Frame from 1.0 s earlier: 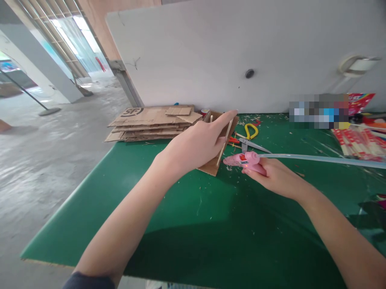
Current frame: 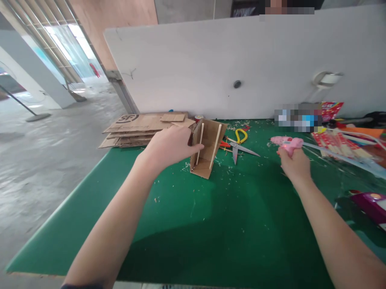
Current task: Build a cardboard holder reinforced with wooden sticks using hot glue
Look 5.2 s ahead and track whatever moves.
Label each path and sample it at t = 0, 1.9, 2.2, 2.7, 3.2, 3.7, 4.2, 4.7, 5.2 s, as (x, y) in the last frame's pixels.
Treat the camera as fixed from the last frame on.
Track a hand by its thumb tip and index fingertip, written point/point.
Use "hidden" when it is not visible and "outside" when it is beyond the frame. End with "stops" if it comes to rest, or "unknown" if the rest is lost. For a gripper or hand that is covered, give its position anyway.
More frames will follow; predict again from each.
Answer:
pink hot glue gun: (289, 144) (281, 149) stops
brown cardboard holder: (207, 148) (193, 132) (192, 130) (190, 131) (185, 130) (184, 132) (190, 134) (191, 135) (195, 133)
thin wooden stick: (215, 144) (200, 128) (196, 126) (193, 128) (186, 126) (186, 129) (191, 130) (205, 132) (208, 133)
left hand: (200, 146)/(185, 149) (177, 121)/(168, 132) (175, 120)/(166, 131) (173, 118)/(164, 130) (169, 117)/(161, 128) (170, 119)/(160, 130) (176, 121)/(168, 131) (177, 121)/(171, 131) (182, 123)/(177, 132)

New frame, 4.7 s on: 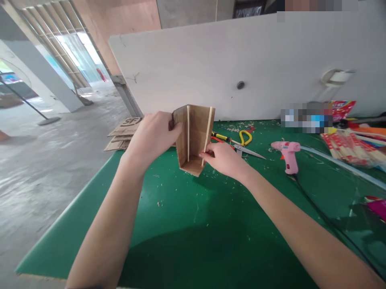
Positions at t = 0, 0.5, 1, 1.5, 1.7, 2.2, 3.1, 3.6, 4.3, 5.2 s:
brown cardboard holder: (193, 139) (197, 138) (197, 138) (195, 141) (194, 143) stops
thin wooden stick: (207, 136) (211, 136) (206, 135) (205, 138) (203, 140) (201, 141) (199, 142) stops
left hand: (179, 125)/(172, 135) (184, 127)/(178, 137) (184, 127)/(180, 136) (184, 128)/(178, 138) (183, 131)/(176, 141) (181, 134)/(174, 143) (194, 133)/(198, 127) (193, 132)/(200, 118) (189, 130)/(196, 111) (190, 129)/(200, 117)
right hand: (200, 154)/(203, 160) (204, 152)/(206, 156) (202, 152)/(205, 156) (200, 153)/(204, 158) (198, 155)/(203, 160) (197, 157)/(202, 162) (197, 157)/(201, 160) (195, 157)/(200, 161) (206, 155)/(208, 153) (203, 155)/(206, 159)

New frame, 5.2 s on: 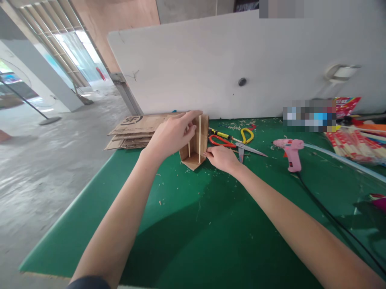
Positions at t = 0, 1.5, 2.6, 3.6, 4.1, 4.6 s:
brown cardboard holder: (195, 144) (199, 141) (199, 139) (201, 115) stops
thin wooden stick: (200, 139) (207, 139) (205, 134) (211, 112) (211, 113) (213, 114)
left hand: (192, 127)/(202, 114) (188, 123)/(196, 113) (188, 121)/(188, 106) (192, 136)/(197, 124) (193, 138)/(198, 123) (190, 130)/(198, 124)
right hand: (205, 153)/(208, 157) (211, 152)/(213, 158) (211, 149)/(212, 155) (214, 136)/(216, 144) (207, 139)/(210, 146) (208, 137)/(214, 145)

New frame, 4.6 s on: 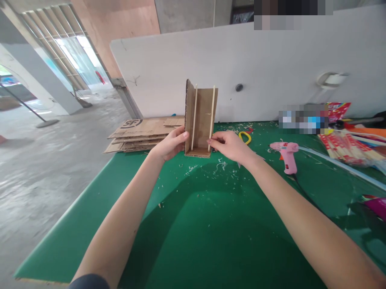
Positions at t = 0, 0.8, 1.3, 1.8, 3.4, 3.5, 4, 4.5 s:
brown cardboard holder: (200, 120) (201, 131) (201, 127) (203, 110) (198, 120) (199, 120) (202, 122) (203, 124)
thin wooden stick: (212, 119) (214, 124) (214, 120) (215, 106) (222, 122) (222, 123) (227, 125) (227, 128)
left hand: (189, 134)/(198, 128) (186, 122)/(205, 133) (186, 121)/(204, 132) (194, 131)/(198, 120) (199, 141)/(191, 124) (199, 141)/(191, 124) (202, 143)/(195, 126) (202, 143)/(195, 126)

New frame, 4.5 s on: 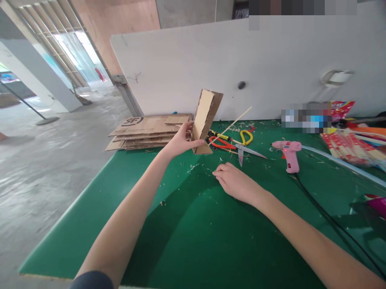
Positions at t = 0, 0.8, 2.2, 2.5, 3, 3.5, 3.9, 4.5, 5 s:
brown cardboard holder: (206, 121) (207, 122) (197, 109) (197, 109) (200, 110) (198, 109) (197, 108) (198, 110) (199, 124)
thin wooden stick: (230, 126) (232, 127) (227, 104) (227, 105) (229, 106) (229, 105) (228, 104) (227, 107) (224, 117)
left hand: (205, 141)/(198, 124) (206, 142)/(198, 124) (201, 129)/(192, 115) (201, 129)/(192, 115) (202, 130)/(193, 116) (201, 129)/(193, 115) (201, 129)/(192, 115) (202, 131)/(193, 116) (205, 144)/(194, 130)
right hand: (218, 175)/(215, 177) (216, 174)/(217, 178) (195, 163)/(192, 166) (196, 166)/(194, 169) (195, 167)/(190, 170) (195, 165)/(196, 165) (208, 161)/(202, 162) (226, 163)/(221, 165) (226, 157)/(222, 157)

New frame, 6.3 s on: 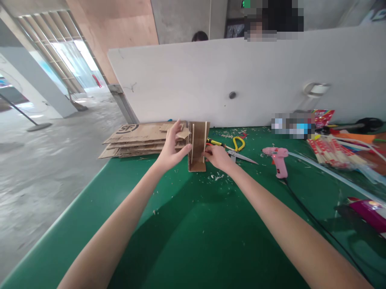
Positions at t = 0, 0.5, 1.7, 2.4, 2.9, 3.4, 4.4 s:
scissors with red and yellow handles: (233, 153) (233, 153) (231, 152) (234, 143) (229, 113) (233, 129) (234, 133)
left hand: (192, 147)/(182, 122) (203, 135)/(212, 125) (183, 136)/(202, 121) (183, 136)/(201, 120) (183, 136)/(202, 120) (186, 135)/(202, 120) (190, 135)/(203, 121)
right hand: (203, 153)/(204, 157) (203, 155)/(204, 159) (214, 151)/(227, 138) (220, 133)/(230, 120) (225, 114)/(222, 110) (226, 130)/(221, 130) (202, 150)/(200, 147)

